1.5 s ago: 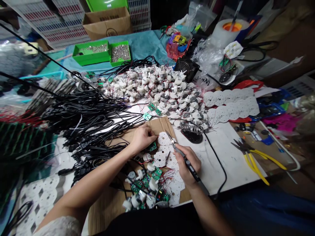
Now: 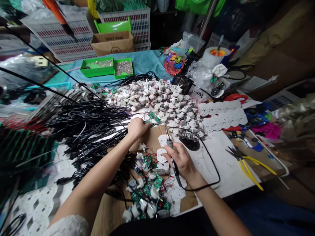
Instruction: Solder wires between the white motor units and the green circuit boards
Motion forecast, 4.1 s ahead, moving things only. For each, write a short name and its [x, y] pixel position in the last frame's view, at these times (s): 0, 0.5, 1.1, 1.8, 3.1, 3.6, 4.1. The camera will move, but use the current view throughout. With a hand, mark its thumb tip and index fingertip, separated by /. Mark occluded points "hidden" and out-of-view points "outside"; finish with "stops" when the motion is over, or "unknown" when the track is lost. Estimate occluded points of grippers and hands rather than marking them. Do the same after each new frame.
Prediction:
black soldering iron: [173, 159] [214, 182] [215, 176] [213, 176] [181, 170] [179, 171] [183, 171]
green circuit board with wires: [148, 123] [152, 125] [151, 123] [148, 149] [147, 152] [147, 152] hidden
left hand: [150, 123]/[144, 126] [152, 120]/[151, 121] [157, 116]/[154, 118] [158, 140]/[155, 142] [154, 142]/[152, 144] [155, 141]/[152, 144] [155, 138]/[153, 141]
right hand: [165, 153]/[164, 146] [205, 170]/[203, 162] [206, 162]/[204, 155] [204, 161]/[202, 155] [172, 159]/[168, 153] [171, 160]/[167, 154] [174, 159]/[170, 153]

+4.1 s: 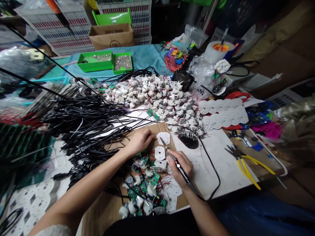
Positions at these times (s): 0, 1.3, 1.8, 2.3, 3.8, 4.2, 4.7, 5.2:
left hand: [153, 135]/[150, 138] [159, 137]/[157, 140] [156, 135]/[153, 140] [155, 136]/[153, 140] [134, 96]/[134, 98] [140, 109]/[136, 105] [157, 138]/[157, 138] [157, 137]/[157, 137]
right hand: [171, 157]/[168, 151] [174, 155]/[171, 149] [172, 156]/[169, 150] [170, 156]/[166, 151] [174, 157]/[171, 151] [176, 156]/[172, 151] stops

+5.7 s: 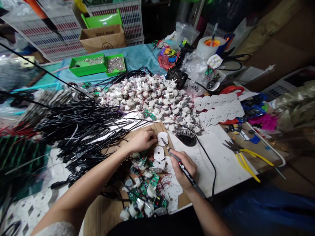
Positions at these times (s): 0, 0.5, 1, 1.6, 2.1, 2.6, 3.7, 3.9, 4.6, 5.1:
black soldering iron: [183, 167] [182, 167] [182, 166] [180, 166] [181, 166] [180, 168] [186, 169] [186, 167] [188, 169] [195, 173]
white octagonal plate: [163, 138] [163, 138] [163, 138] [163, 138] [163, 138] [163, 138] [160, 155] stops
green circuit board with wires: [153, 116] [153, 116] [153, 116] [153, 116] [153, 116] [153, 116] [153, 116] [153, 116] [153, 116] [164, 146]
left hand: [156, 139]/[154, 141] [155, 139]/[154, 141] [155, 139]/[154, 142] [155, 140]/[154, 142] [155, 139]/[154, 142] [155, 139]/[154, 142] [155, 152]/[153, 152] [149, 136]/[147, 138] [143, 122]/[142, 124] [163, 137]/[162, 137]
right hand: [174, 157]/[170, 152] [173, 157]/[169, 152] [172, 156]/[168, 152] [171, 157]/[167, 153] [172, 157]/[168, 152] [171, 157]/[167, 153] [179, 159]/[175, 153] [178, 158]/[175, 153] [179, 158]/[175, 153] [188, 164]/[186, 157]

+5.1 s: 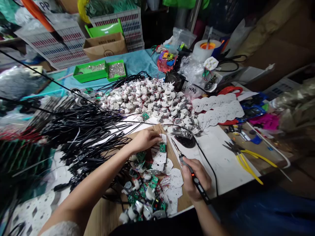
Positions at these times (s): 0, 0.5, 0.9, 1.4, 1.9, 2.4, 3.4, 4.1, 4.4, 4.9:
black soldering iron: [192, 175] [207, 171] [203, 170] [200, 169] [177, 166] [175, 166] [181, 165] [180, 164] stops
green circuit board with wires: [162, 148] [164, 144] [146, 145] [146, 148] [145, 150] [146, 149] [147, 149] [149, 150] stops
left hand: [162, 139]/[161, 140] [167, 135]/[164, 137] [154, 139]/[152, 140] [155, 139]/[153, 141] [151, 139]/[152, 141] [153, 138]/[152, 142] stops
right hand: [186, 166]/[183, 159] [199, 157]/[196, 152] [193, 157]/[190, 151] [192, 157]/[189, 152] [169, 156]/[165, 151] [168, 156]/[164, 151] [172, 154]/[169, 149] [170, 154]/[167, 149] stops

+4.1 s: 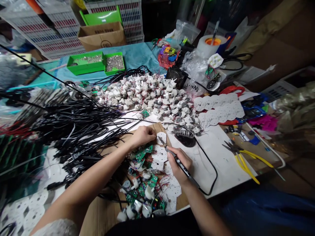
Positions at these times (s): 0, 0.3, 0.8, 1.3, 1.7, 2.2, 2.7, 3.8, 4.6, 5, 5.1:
black soldering iron: [180, 164] [178, 163] [179, 163] [183, 162] [185, 164] [186, 163] [189, 165] [191, 167] stops
white octagonal plate: [161, 138] [161, 138] [161, 138] [161, 139] [170, 140] stops
green circuit board with wires: [149, 149] [148, 149] [149, 149] [149, 150] [154, 145] [154, 145] [154, 145] [154, 150] stops
left hand: [153, 136]/[153, 139] [153, 137]/[154, 139] [153, 137]/[154, 139] [155, 138]/[154, 139] [142, 118]/[142, 114] [144, 109]/[142, 109] [159, 130]/[157, 131] [159, 142]/[161, 144] stops
right hand: [170, 153]/[167, 148] [169, 152]/[166, 147] [170, 152]/[166, 148] [175, 153]/[171, 148] [176, 153]/[173, 148] [178, 153]/[175, 148] [182, 155]/[178, 149] [182, 155]/[179, 150] [183, 157]/[179, 153] stops

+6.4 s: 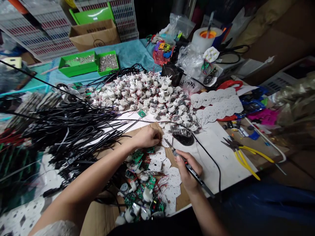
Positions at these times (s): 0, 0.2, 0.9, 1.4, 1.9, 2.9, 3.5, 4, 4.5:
black soldering iron: [188, 167] [188, 167] [185, 167] [201, 179] [197, 174] [167, 162] [203, 174] [201, 173] [198, 175]
white octagonal plate: [167, 140] [167, 140] [167, 140] [167, 140] [159, 161] [159, 158] stops
green circuit board with wires: [150, 149] [150, 149] [150, 150] [150, 150] [150, 152] [150, 157] stops
left hand: [157, 140]/[158, 141] [157, 140]/[158, 141] [157, 140]/[158, 141] [156, 140]/[159, 139] [157, 153]/[158, 152] [140, 110]/[138, 115] [148, 110]/[145, 112] [153, 135]/[151, 136] [152, 138]/[149, 141]
right hand: [180, 156]/[176, 152] [178, 156]/[175, 152] [176, 156]/[172, 154] [193, 169]/[190, 161] [189, 164]/[192, 156] [163, 153]/[158, 147] [192, 158]/[190, 151] [189, 156]/[186, 149] [187, 158]/[184, 152]

